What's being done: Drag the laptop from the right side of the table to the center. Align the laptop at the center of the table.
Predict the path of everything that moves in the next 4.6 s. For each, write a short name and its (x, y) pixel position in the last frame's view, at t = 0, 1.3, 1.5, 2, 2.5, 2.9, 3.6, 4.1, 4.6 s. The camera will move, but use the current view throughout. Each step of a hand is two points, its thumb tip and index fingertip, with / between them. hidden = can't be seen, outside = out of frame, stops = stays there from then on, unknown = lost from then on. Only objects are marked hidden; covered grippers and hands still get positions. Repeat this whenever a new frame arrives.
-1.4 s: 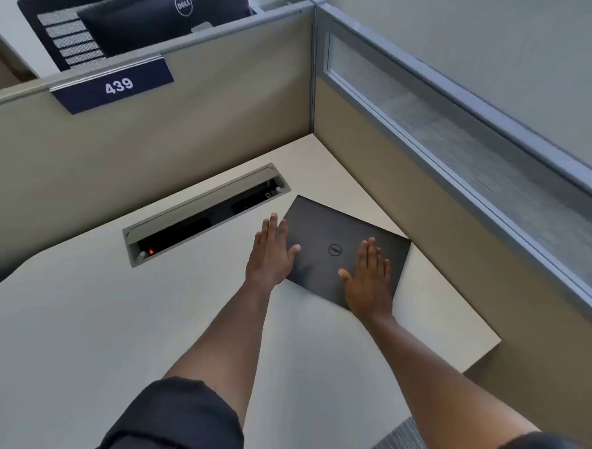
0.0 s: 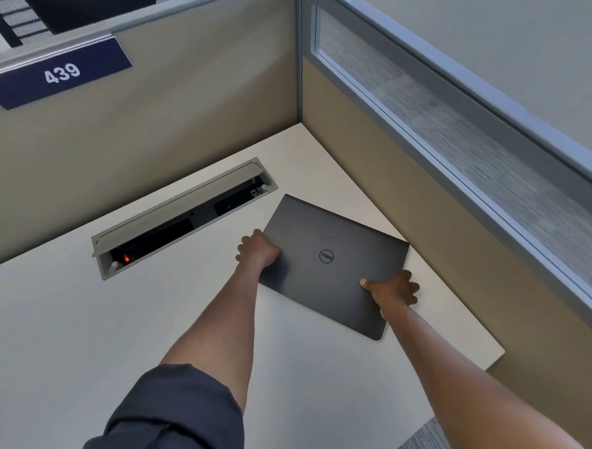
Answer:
dark gray Dell laptop: (327, 258) (273, 289) (243, 303) (148, 359) (123, 385) (128, 383) (136, 370) (136, 371) (130, 377)
left hand: (273, 248)/(261, 241) (202, 311)/(201, 304) (168, 338)/(166, 330) (63, 432)/(65, 422) outside outside outside outside (104, 446)/outside
right hand: (360, 284)/(397, 281) (322, 294)/(340, 278) (295, 299)/(313, 280) (212, 324)/(237, 291) (184, 342)/(206, 313) (179, 333)/(196, 307) (183, 318)/(196, 292) (185, 318)/(199, 292) (193, 307)/(184, 281)

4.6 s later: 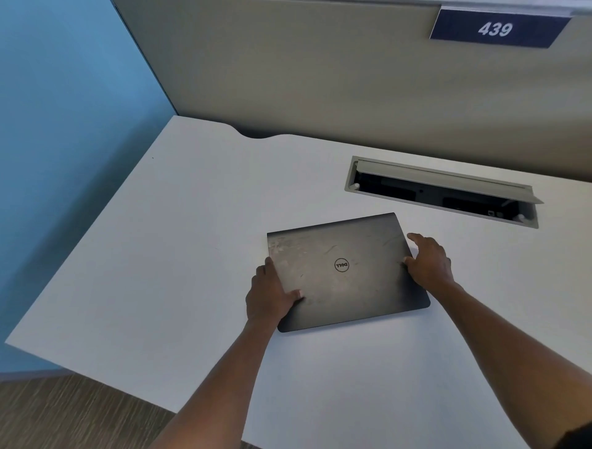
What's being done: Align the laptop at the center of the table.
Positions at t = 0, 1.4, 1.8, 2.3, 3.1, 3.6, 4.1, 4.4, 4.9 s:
left hand: (303, 292)/(270, 265) (292, 334)/(278, 266) (283, 321)/(282, 255) (275, 311)/(285, 247) (275, 308)/(283, 248) (276, 307)/(283, 251) (292, 312)/(282, 253) (306, 288)/(290, 253) (330, 284)/(324, 256)
right hand: (407, 260)/(412, 237) (405, 284)/(416, 279) (406, 296)/(418, 293) (406, 307)/(421, 306) (405, 307)/(418, 306) (406, 306)/(419, 305) (406, 308)/(420, 304) (397, 299)/(414, 283) (357, 291)/(380, 268)

